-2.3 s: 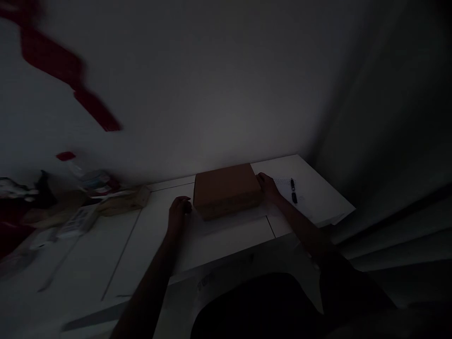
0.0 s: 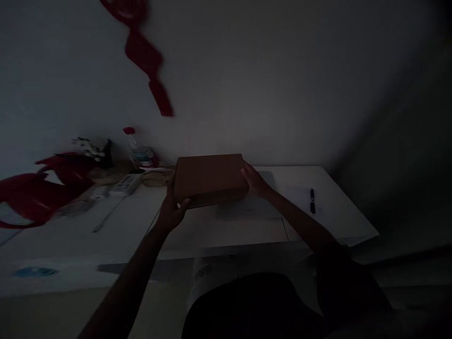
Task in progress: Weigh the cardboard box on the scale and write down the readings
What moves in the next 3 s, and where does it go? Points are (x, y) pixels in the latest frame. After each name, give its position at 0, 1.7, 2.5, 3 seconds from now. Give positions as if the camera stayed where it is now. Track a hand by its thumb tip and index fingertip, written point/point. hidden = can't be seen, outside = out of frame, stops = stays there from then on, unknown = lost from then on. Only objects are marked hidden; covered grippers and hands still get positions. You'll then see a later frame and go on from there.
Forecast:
brown cardboard box: (210, 180) (167, 202) (175, 198) (175, 198)
right hand: (241, 168)/(236, 158) (191, 183)/(190, 178) (204, 190)/(201, 192) (263, 189)/(261, 193)

